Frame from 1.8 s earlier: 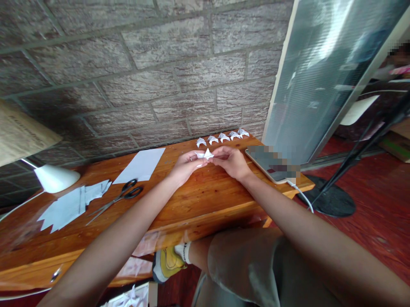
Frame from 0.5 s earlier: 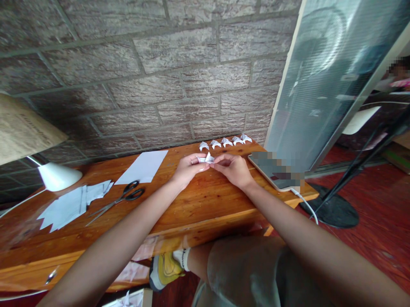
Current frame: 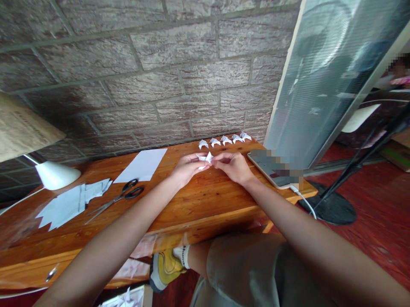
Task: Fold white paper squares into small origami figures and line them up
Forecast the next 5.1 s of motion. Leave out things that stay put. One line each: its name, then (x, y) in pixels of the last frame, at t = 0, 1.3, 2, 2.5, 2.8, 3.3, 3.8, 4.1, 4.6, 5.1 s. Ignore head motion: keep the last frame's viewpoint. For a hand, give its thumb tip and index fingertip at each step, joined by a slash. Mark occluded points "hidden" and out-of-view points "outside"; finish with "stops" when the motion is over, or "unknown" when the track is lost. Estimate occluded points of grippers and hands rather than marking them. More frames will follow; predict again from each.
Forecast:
right hand: (211, 162)/(211, 162) (212, 165)/(206, 164) (209, 168)/(210, 162) (209, 168)/(209, 163) (208, 168)/(209, 162) (210, 168)/(209, 163) (212, 162)/(212, 154) (211, 163)/(210, 159) (213, 159)/(211, 159) (211, 160)/(212, 162)

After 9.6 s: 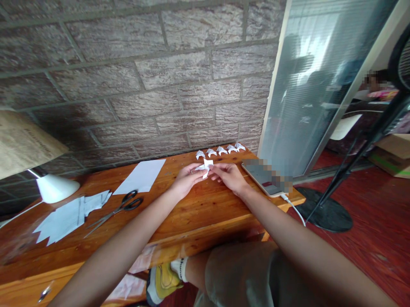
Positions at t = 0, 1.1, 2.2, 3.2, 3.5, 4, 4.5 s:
small white origami figure: (207, 167) (190, 157) (188, 156) stops
white paper sheet: (142, 176) (142, 176) (142, 176) (142, 172) (138, 172) (142, 145) (199, 181)
left hand: (208, 171)/(207, 165) (190, 159)/(193, 160) (188, 159)/(190, 159) (165, 166)/(163, 163) (159, 167)/(164, 159) (143, 149)/(145, 142) (192, 183)/(195, 179)
right hand: (209, 165)/(207, 171) (209, 181)/(205, 185) (209, 181)/(204, 184) (209, 181)/(205, 184) (208, 181)/(205, 184) (206, 181)/(204, 183) (214, 168)/(213, 167)

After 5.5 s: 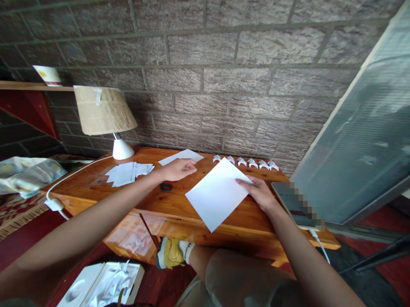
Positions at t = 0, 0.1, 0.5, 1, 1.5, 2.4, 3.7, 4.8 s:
white paper sheet: (218, 193) (218, 195) (239, 185) (224, 184) (227, 189) (223, 199) (217, 202) (218, 203)
left hand: (196, 172)/(198, 170) (214, 170)/(214, 170) (228, 165)/(227, 166) (223, 162)/(223, 163) (229, 165)/(229, 167) (229, 162)/(230, 162) (229, 165)/(228, 167) (230, 166)/(228, 165)
right hand: (237, 180)/(235, 179) (236, 181)/(234, 180) (242, 176)/(240, 174) (228, 192)/(224, 171) (232, 178)/(230, 167) (222, 188)/(219, 188) (221, 190)/(217, 188) (220, 192)/(216, 189)

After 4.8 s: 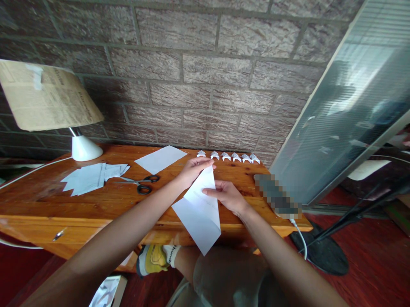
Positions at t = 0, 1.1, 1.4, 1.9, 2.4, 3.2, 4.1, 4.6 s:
white paper sheet: (201, 208) (212, 201) (212, 205) (215, 205) (221, 191) (222, 189) (221, 196) (208, 206)
left hand: (214, 162)/(213, 161) (218, 176)/(218, 176) (220, 181)/(220, 179) (221, 183)/(217, 186) (220, 181)/(215, 184) (221, 178)/(216, 182) (221, 185)/(218, 189) (223, 179)/(216, 183)
right hand: (205, 190)/(200, 187) (223, 175)/(221, 173) (227, 174)/(225, 172) (228, 172)/(227, 170) (231, 171)/(228, 168) (225, 178)/(223, 177) (239, 167)/(237, 166) (225, 172)/(223, 172)

